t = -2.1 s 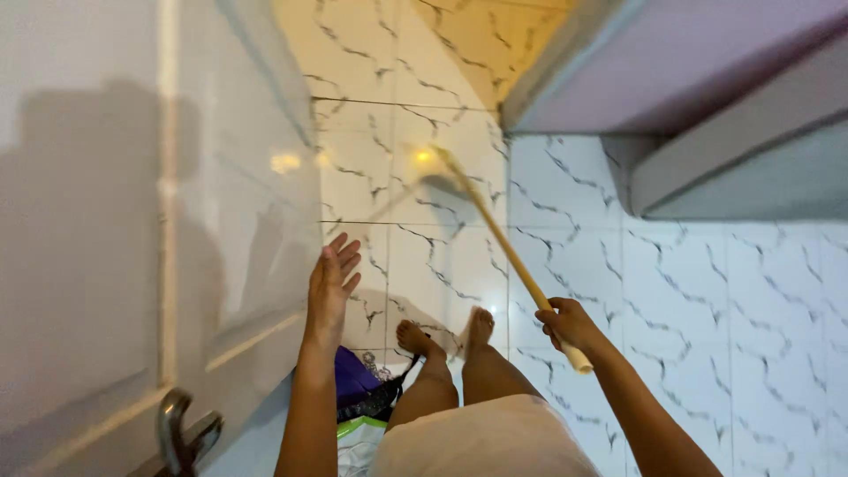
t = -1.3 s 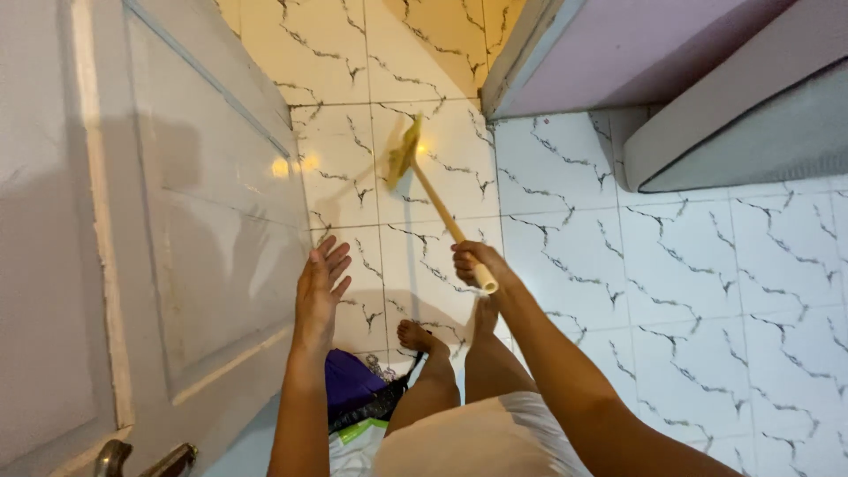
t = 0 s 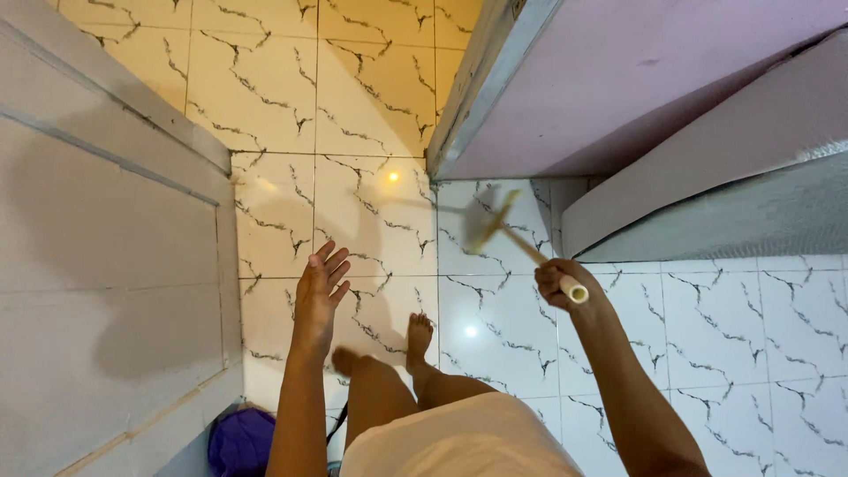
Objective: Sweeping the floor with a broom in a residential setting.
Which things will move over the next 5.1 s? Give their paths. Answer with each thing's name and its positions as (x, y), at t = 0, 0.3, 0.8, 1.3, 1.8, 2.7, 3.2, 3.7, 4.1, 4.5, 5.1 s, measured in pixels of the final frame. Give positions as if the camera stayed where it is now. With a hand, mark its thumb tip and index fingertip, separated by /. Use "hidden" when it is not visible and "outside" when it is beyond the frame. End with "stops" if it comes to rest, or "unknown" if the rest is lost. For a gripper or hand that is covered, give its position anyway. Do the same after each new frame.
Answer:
yellow broom with long handle: (519, 242) (532, 229) (375, 195) (389, 202) (308, 119) (259, 102) (287, 155) (291, 89) (270, 64) (323, 87) (276, 17)
left hand: (311, 255)/(332, 244) (295, 247)/(316, 239) (249, 181)/(276, 183) (170, 165)/(211, 167) (133, 157)/(168, 159) (146, 179)/(175, 182) (139, 139)/(170, 147) (132, 141)/(163, 148) (142, 115)/(172, 126) (117, 54)/(156, 77) outside
right hand: (543, 263)/(540, 265) (518, 289)/(515, 277) (384, 239)/(391, 240) (386, 233)/(391, 234) (342, 163)/(345, 168) (307, 94)/(308, 103) (337, 141)/(340, 150) (332, 81)/(335, 87) (335, 72)/(334, 85) (359, 79)/(364, 83) (324, 36)/(331, 45)

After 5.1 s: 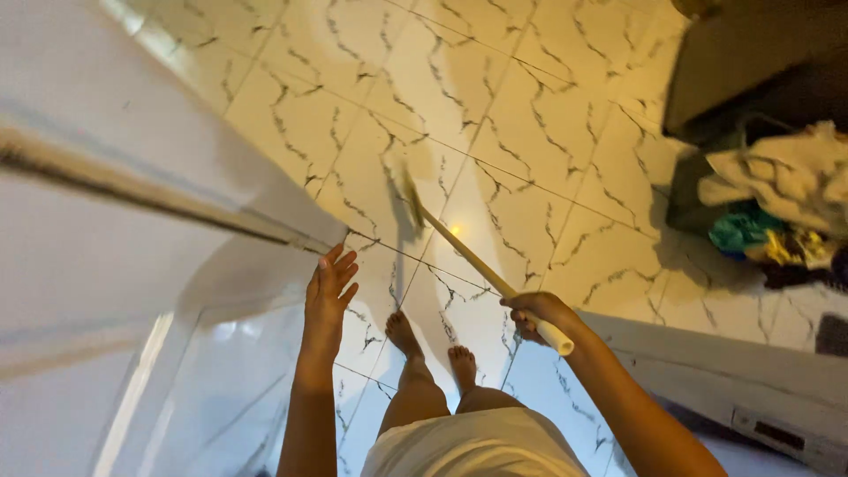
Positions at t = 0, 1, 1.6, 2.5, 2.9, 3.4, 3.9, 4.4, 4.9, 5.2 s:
yellow broom with long handle: (470, 257) (472, 208) (457, 234) (562, 311) (713, 469) outside outside outside (783, 359) (618, 272)
left hand: (321, 260)/(340, 246) (347, 189)/(365, 192) (374, 198)/(387, 200) (575, 315)/(579, 292) (787, 447)/(787, 412) outside outside outside (822, 368)/outside (635, 276)/(672, 241)
right hand: (509, 299)/(512, 309) (478, 242)/(484, 248) (463, 246)/(469, 251) (657, 333)/(623, 293) outside unknown

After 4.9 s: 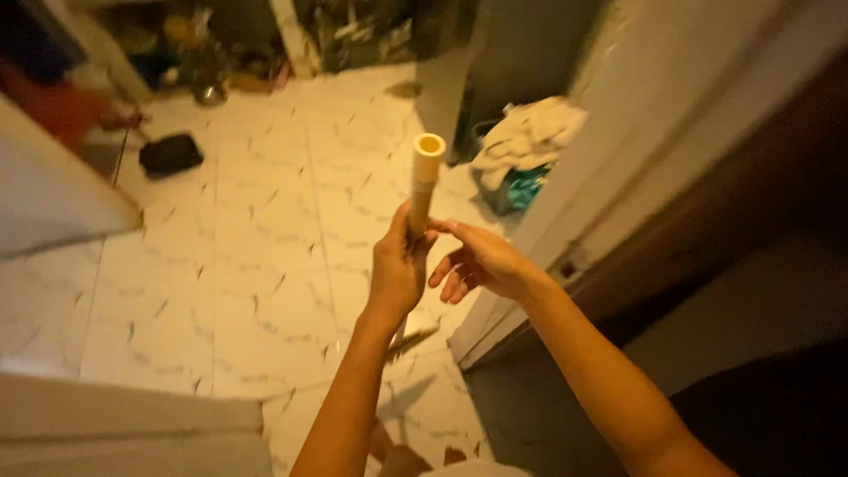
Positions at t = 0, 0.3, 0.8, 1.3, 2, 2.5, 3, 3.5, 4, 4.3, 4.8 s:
yellow broom with long handle: (415, 238) (370, 263) (363, 259) (407, 202) (471, 133) (539, 104) (602, 105) (701, 88) (763, 89) (800, 75) (816, 86)
left hand: (434, 228)/(425, 199) (366, 257)/(368, 223) (190, 247)/(203, 238) (245, 149)/(256, 155) (370, 48)/(375, 60) (479, 6)/(486, 23) (562, 11)/(568, 32) (659, 16)/(660, 35) (722, 17)/(717, 37) (768, 9)/(761, 30) outside/(791, 18)
right hand: (453, 223)/(432, 228) (378, 247)/(368, 262) (375, 239)/(377, 243) (414, 179)/(415, 184) (496, 118)/(490, 123) (578, 92)/(565, 92) (635, 106)/(624, 105) (737, 87)/(723, 89) (784, 94)/(778, 93) (823, 79)/(815, 80) (826, 87)/(821, 88)

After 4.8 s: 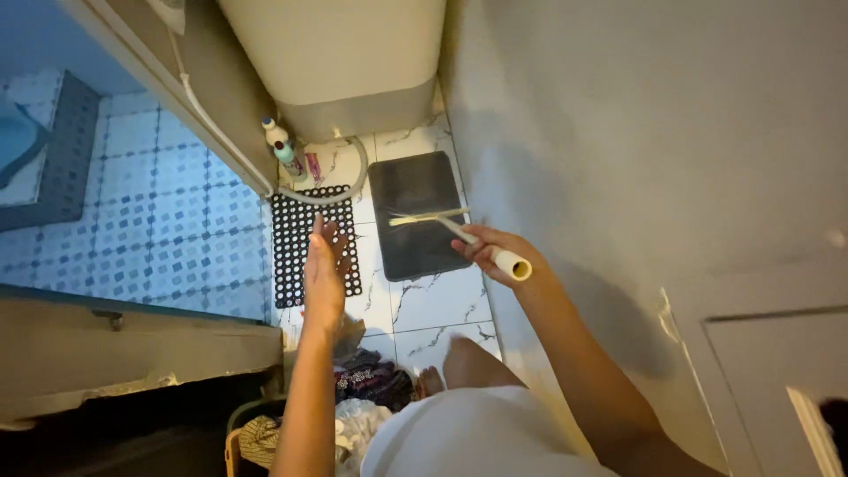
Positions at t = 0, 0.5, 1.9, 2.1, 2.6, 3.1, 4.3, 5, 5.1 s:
yellow broom with long handle: (462, 235) (426, 143) (421, 86) (440, 182) (405, 168) (407, 307) (393, 298) (442, 258) (447, 254)
left hand: (312, 237)/(319, 218) (277, 120)/(286, 120) outside outside/(449, 6) (455, 37)/(466, 70) (442, 85)/(454, 114) (499, 190)/(505, 220) (554, 209)/(549, 237) (555, 207)/(551, 237)
right hand: (478, 235)/(466, 227) (439, 142)/(432, 149) (423, 107)/(416, 106) (431, 207)/(427, 206) (379, 181)/(367, 185) (364, 297)/(366, 298) (358, 304)/(363, 307) (414, 272)/(411, 269) (424, 275)/(424, 272)

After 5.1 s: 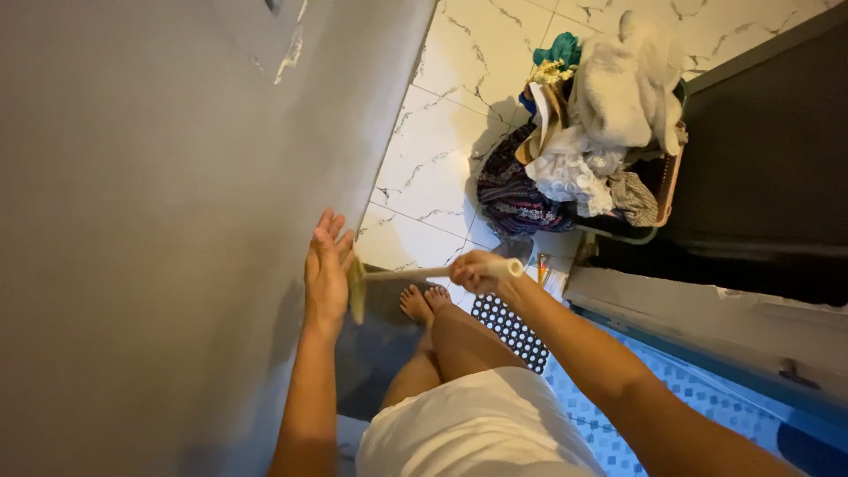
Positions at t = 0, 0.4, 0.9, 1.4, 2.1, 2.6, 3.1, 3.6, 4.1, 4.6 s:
yellow broom with long handle: (417, 273) (443, 168) (447, 231) (470, 174) (514, 91) (489, 74) outside (557, 5) outside outside
left hand: (318, 234)/(328, 212) (309, 241)/(320, 221) (326, 202)/(342, 187) (336, 180)/(353, 170) (387, 59)/(393, 72) outside outside outside outside outside
right hand: (453, 264)/(453, 266) (465, 200)/(462, 202) (480, 239)/(483, 245) (483, 212)/(482, 204) (521, 135)/(520, 129) (525, 70)/(515, 78) (556, 8)/(551, 12) (577, 25)/(574, 30) outside outside

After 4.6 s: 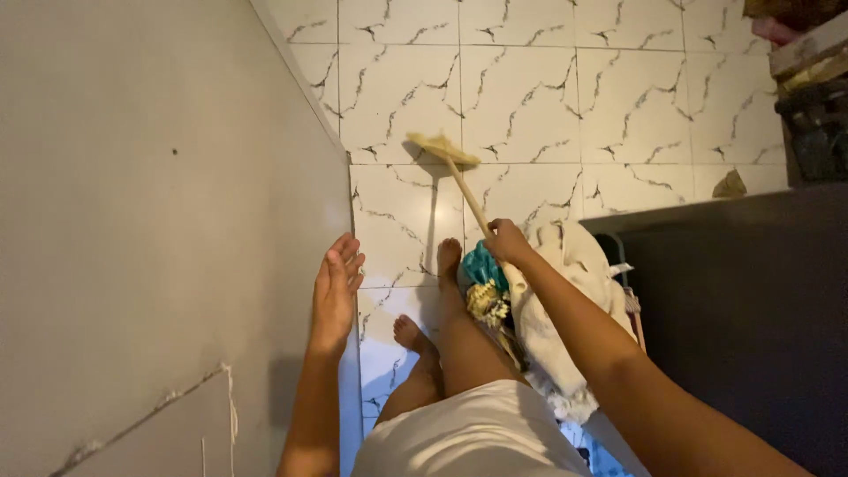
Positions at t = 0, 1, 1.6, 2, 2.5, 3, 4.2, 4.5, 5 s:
yellow broom with long handle: (472, 203) (445, 74) (492, 121) (481, 56) (439, 50) (501, 5) (575, 122) (584, 146) (648, 40)
left hand: (329, 253)/(348, 238) (332, 88)/(340, 96) (384, 39)/(389, 54) outside outside outside outside outside outside
right hand: (486, 243)/(489, 228) (454, 106)/(456, 92) (521, 126)/(517, 135) (495, 95)/(499, 84) (459, 61)/(454, 69) (519, 39)/(517, 43) (570, 131)/(568, 139) (565, 136)/(566, 140) (647, 69)/(639, 72)

